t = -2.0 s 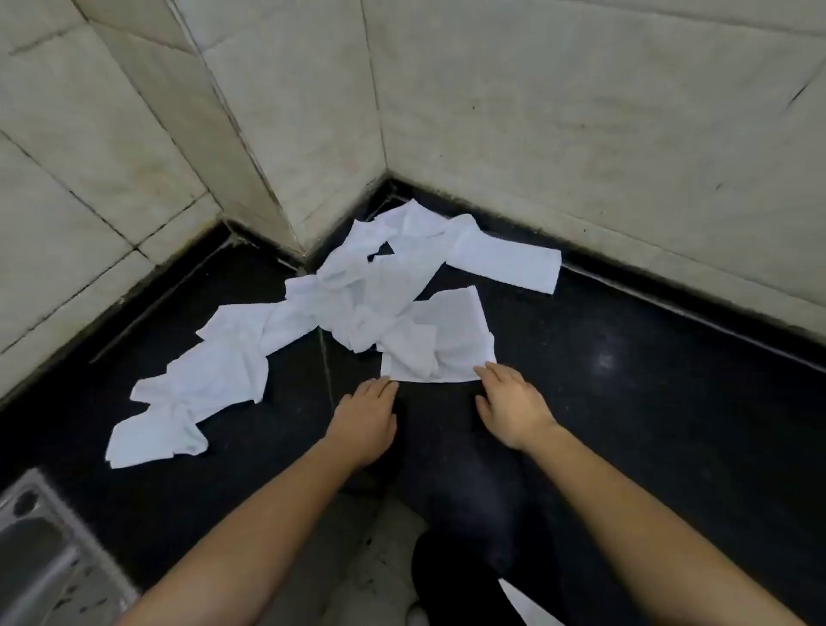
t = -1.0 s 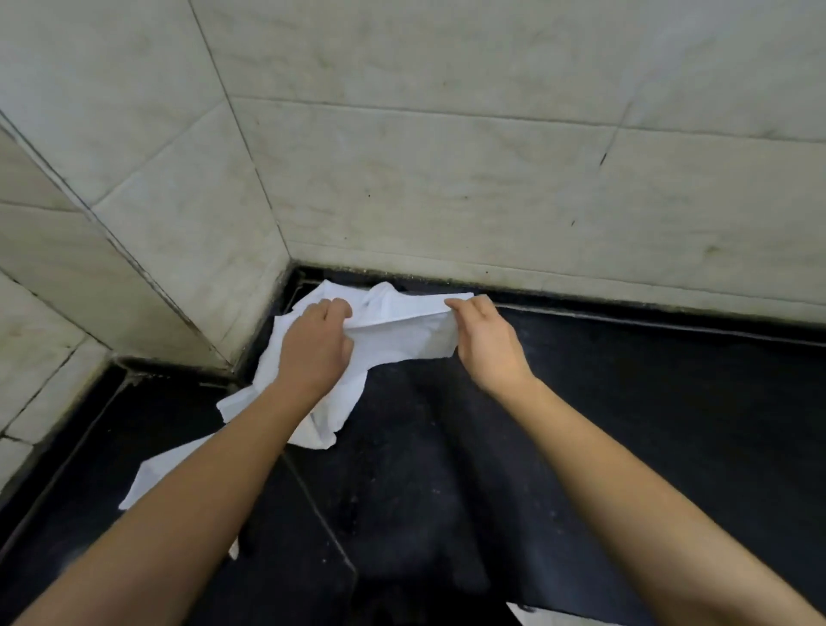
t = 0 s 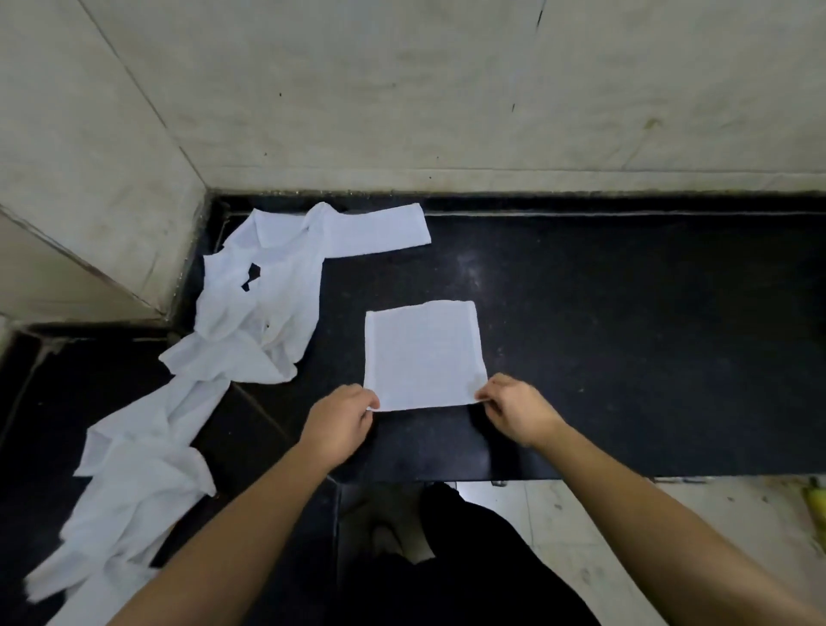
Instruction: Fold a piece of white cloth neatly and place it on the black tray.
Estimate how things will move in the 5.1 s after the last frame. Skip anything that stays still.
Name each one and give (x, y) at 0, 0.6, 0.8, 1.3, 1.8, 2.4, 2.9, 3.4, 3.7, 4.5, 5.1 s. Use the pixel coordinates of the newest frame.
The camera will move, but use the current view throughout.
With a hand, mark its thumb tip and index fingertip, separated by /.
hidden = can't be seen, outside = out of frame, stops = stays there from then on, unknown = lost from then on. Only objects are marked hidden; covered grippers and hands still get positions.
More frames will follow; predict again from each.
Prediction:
white cloth: (423, 356) (417, 383) (418, 373) (416, 362) (402, 360) (415, 362) (424, 359) (405, 361) (376, 361) (379, 370) (381, 369)
left hand: (364, 412)/(372, 407) (363, 423)/(368, 410) (363, 385)/(357, 377) (356, 351)/(352, 353) (374, 376)/(366, 349) (373, 382)/(364, 356) (421, 378)/(411, 348) (351, 363)/(339, 359) (335, 370)/(342, 369) (370, 398)/(356, 343) (372, 397)/(352, 348)
right hand: (489, 404)/(479, 398) (481, 414)/(473, 408) (474, 370)/(471, 357) (464, 330)/(464, 327) (433, 341)/(431, 318) (459, 351)/(475, 325) (464, 360)/(470, 360) (444, 336)/(443, 331) (370, 362)/(370, 351) (396, 380)/(401, 339) (407, 359)/(418, 357)

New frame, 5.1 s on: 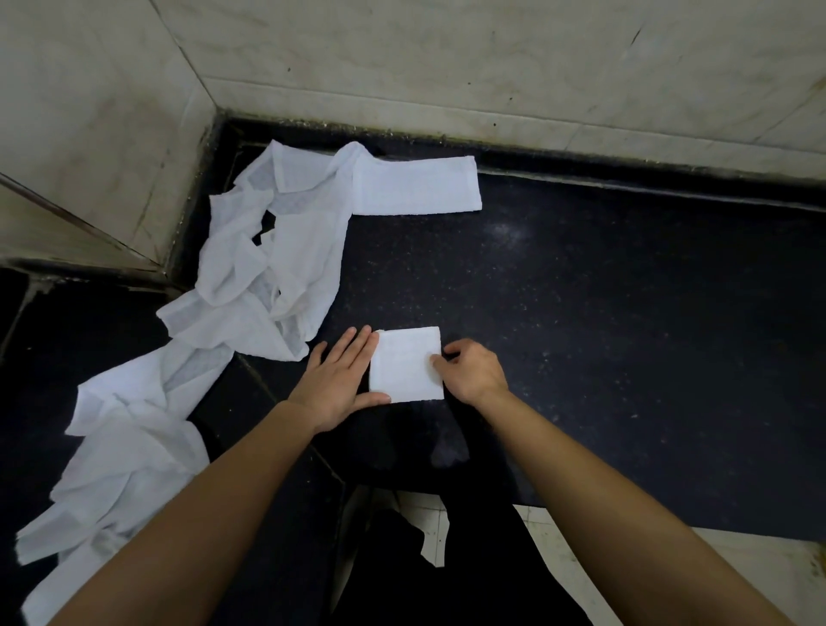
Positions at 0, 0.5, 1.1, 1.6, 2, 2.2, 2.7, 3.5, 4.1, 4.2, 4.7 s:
white cloth: (405, 364) (427, 351) (461, 391) outside outside outside outside outside outside stops
left hand: (390, 394)/(373, 330) (369, 342)/(355, 328) (433, 357)/(447, 341) outside outside outside outside outside outside outside outside
right hand: (436, 353)/(447, 348) (438, 337)/(446, 333) (506, 385)/(499, 349) outside outside outside outside outside outside outside outside

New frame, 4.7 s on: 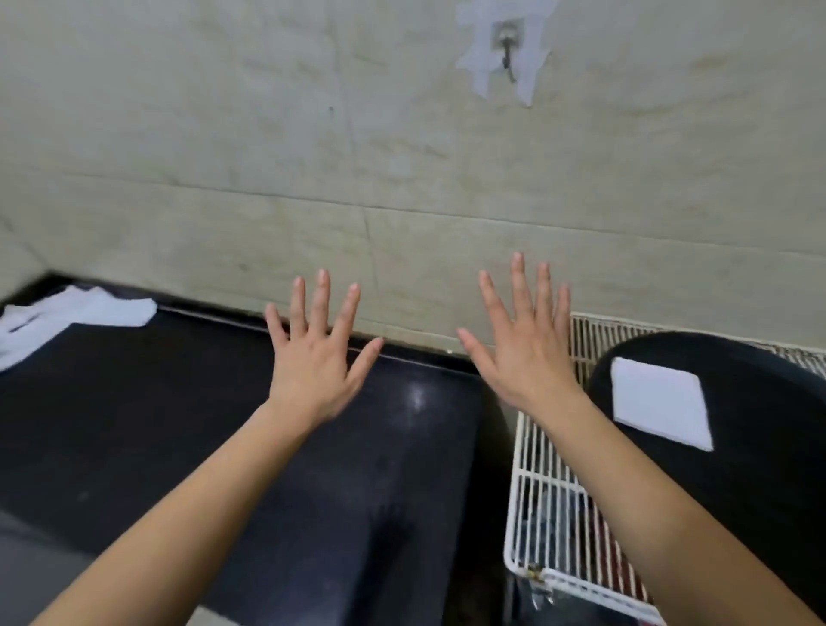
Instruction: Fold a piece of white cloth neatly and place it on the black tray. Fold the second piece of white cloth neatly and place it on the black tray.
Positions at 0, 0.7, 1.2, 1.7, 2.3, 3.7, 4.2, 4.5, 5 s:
white cloth: (119, 312) (119, 312) (119, 312) (119, 312) (119, 312) (87, 371) (73, 298) (73, 338) (58, 381)
left hand: (376, 344)/(351, 293) outside outside outside outside/(11, 301) (36, 366)/(36, 364) outside outside outside
right hand: (465, 328)/(491, 271) outside outside outside (58, 333)/(84, 315) (88, 356)/(98, 357) (55, 273)/(59, 271) (68, 353)/(68, 345) (59, 406)/(59, 399)

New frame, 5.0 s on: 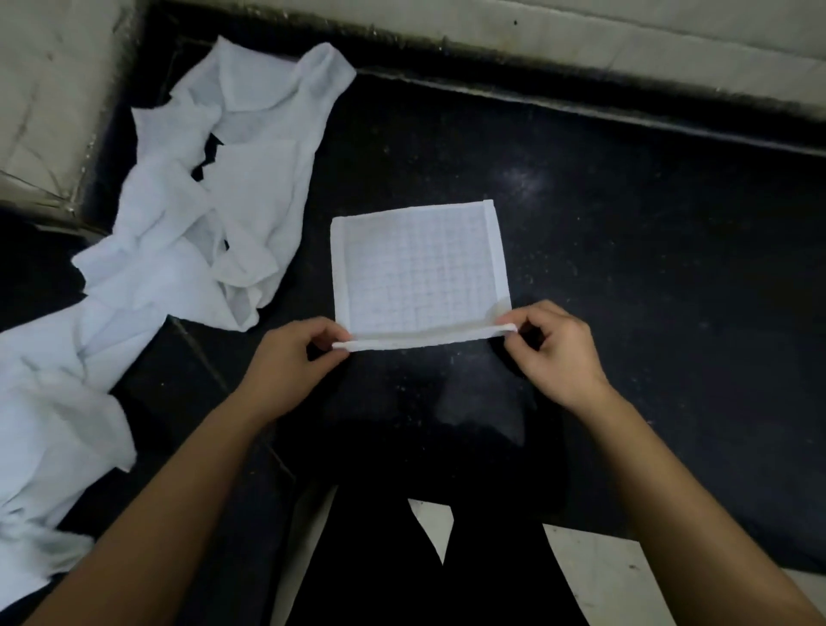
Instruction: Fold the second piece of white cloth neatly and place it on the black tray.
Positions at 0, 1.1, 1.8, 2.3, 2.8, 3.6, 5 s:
white cloth: (419, 275) (413, 249) (411, 252) (416, 251) (422, 248) (427, 246) (372, 254)
left hand: (344, 354)/(348, 339) (329, 225)/(320, 218) (328, 230)/(323, 217) (387, 240)/(379, 203) (392, 241)/(380, 202) (392, 243)/(379, 202) (332, 260)/(324, 214)
right hand: (509, 335)/(499, 322) (503, 202)/(505, 190) (501, 188)/(498, 168) (499, 191)/(494, 168) (486, 230)/(505, 233) (495, 192)/(495, 211) (384, 227)/(377, 197)

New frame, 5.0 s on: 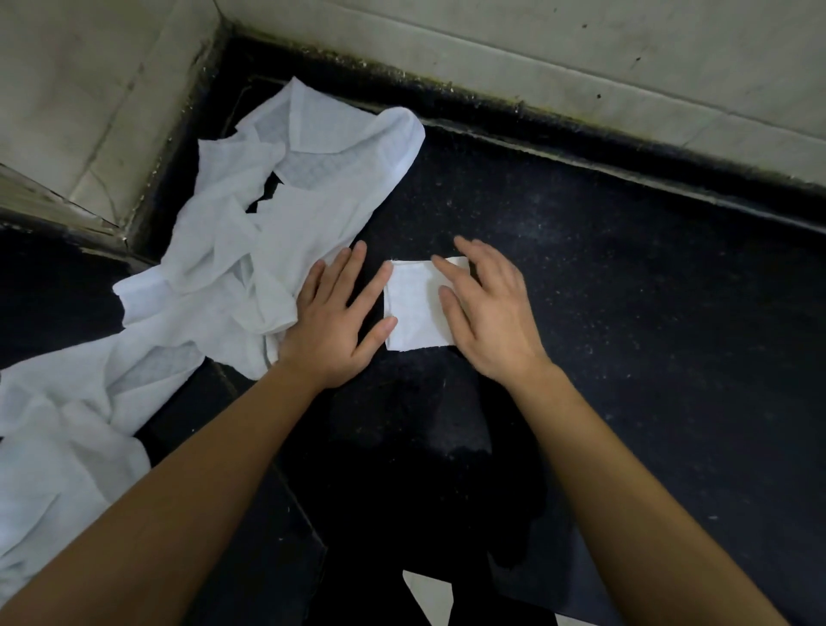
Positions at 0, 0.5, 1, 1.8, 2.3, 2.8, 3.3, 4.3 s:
white cloth: (422, 305) (418, 300) (428, 302) (518, 284) outside outside outside hidden
left hand: (388, 313)/(382, 263) (380, 300)/(378, 260) (396, 311)/(379, 255) (448, 254)/(448, 271) outside outside outside unknown
right hand: (449, 286)/(443, 253) (424, 298)/(439, 249) (473, 282)/(492, 280) (550, 280)/(552, 242) outside outside outside unknown

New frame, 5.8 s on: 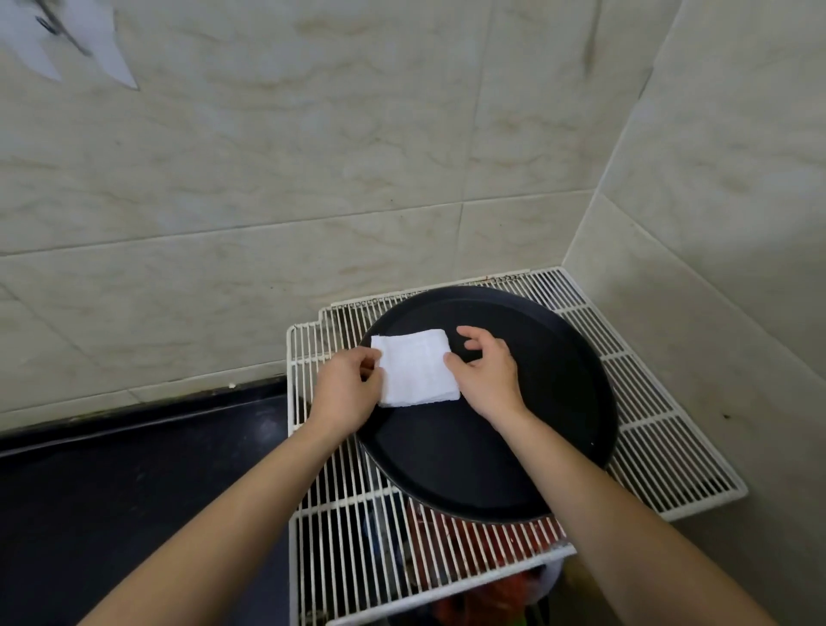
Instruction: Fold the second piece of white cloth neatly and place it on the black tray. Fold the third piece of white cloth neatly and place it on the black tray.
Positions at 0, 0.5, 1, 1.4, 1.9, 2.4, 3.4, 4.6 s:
left hand: (378, 370)/(379, 355) (273, 366)/(239, 310) outside unknown
right hand: (449, 352)/(459, 327) (484, 321)/(497, 265) outside/(149, 517) outside unknown

